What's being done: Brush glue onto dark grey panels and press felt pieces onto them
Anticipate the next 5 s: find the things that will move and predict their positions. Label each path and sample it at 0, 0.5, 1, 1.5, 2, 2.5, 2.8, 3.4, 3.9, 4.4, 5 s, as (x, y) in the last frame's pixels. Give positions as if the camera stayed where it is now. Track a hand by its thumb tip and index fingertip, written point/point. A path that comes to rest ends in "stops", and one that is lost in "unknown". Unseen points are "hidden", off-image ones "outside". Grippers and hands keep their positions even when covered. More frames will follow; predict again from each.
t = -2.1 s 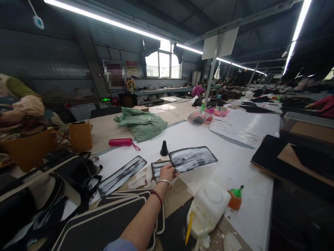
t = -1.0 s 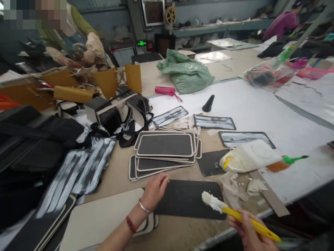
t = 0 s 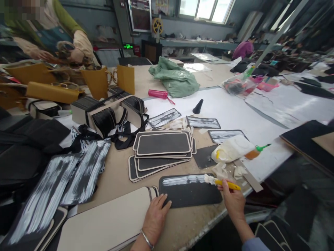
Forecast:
yellow-handled glue brush: (222, 183) (192, 200) (223, 203) (199, 205) (169, 217) (197, 201) (235, 202) (223, 198) (211, 201) (187, 192) (190, 205)
left hand: (163, 209)/(171, 203) (161, 208)/(167, 202) (156, 210)/(163, 201) (158, 213)/(164, 202) (157, 211)/(164, 202) (162, 213)/(164, 203) (162, 212)/(164, 203) (162, 213)/(164, 203) (160, 212)/(164, 202) stops
right hand: (223, 180)/(223, 182) (193, 198)/(192, 197) (223, 199)/(223, 199) (198, 208)/(197, 201) (170, 225)/(165, 218) (200, 202)/(198, 199) (237, 201)/(235, 199) (222, 200)/(219, 194) (209, 205)/(206, 199) (188, 190)/(187, 188) (193, 204)/(191, 203)

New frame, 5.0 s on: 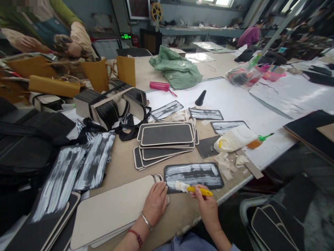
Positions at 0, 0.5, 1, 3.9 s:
dark grey panel: (193, 177) (194, 177) (194, 177) (170, 132)
yellow-handled glue brush: (194, 189) (247, 190) (243, 188) hidden
right hand: (196, 188)/(195, 187) (248, 187)/(246, 187) (242, 182)/(242, 185) unknown

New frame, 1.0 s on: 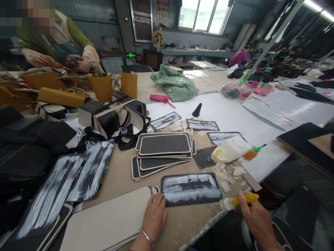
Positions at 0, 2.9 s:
dark grey panel: (191, 189) (168, 142)

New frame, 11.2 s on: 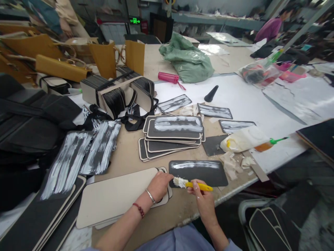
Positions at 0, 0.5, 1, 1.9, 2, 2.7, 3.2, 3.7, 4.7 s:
yellow-handled glue brush: (193, 185) (242, 187) (231, 181) (180, 192) (183, 190) (227, 176) (235, 171) (243, 186) (187, 169)
left hand: (166, 182)/(174, 180) (167, 186)/(174, 183) (166, 189)/(174, 183) (170, 190)/(174, 183) stops
right hand: (195, 182)/(193, 182) (243, 183)/(241, 184) (228, 184)/(226, 179) (181, 195)/(175, 189) (183, 194)/(178, 190) (227, 174)/(224, 174) (238, 170)/(234, 170) (243, 185)/(239, 183) (191, 165)/(190, 165)

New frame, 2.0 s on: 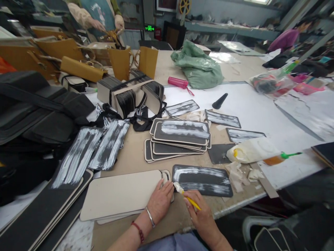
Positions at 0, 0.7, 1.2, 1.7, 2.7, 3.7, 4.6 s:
dark grey panel: (201, 181) (201, 181) (203, 182) (202, 182) (202, 182) (207, 185) (204, 182)
yellow-handled glue brush: (186, 196) (232, 187) (241, 183) (249, 200) (191, 175) (243, 157) (237, 155)
left hand: (171, 195)/(176, 187) (171, 196)/(175, 189) (171, 197)/(175, 189) (170, 196)/(176, 189) (172, 195)/(175, 187) (173, 200)/(178, 201) (190, 204)/(193, 198)
right hand: (186, 200)/(182, 195) (233, 185)/(229, 185) (245, 182)/(241, 181) (250, 199)/(245, 196) (196, 171)/(195, 172) (241, 158)/(238, 156) (234, 194)/(234, 197)

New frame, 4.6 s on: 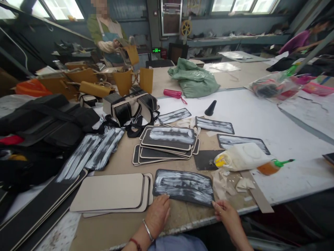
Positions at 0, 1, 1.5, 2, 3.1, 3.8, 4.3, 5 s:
dark grey panel: (183, 186) (162, 188) (151, 187) (63, 208) (107, 190) stops
left hand: (165, 208)/(171, 202) (161, 207)/(164, 211) unknown

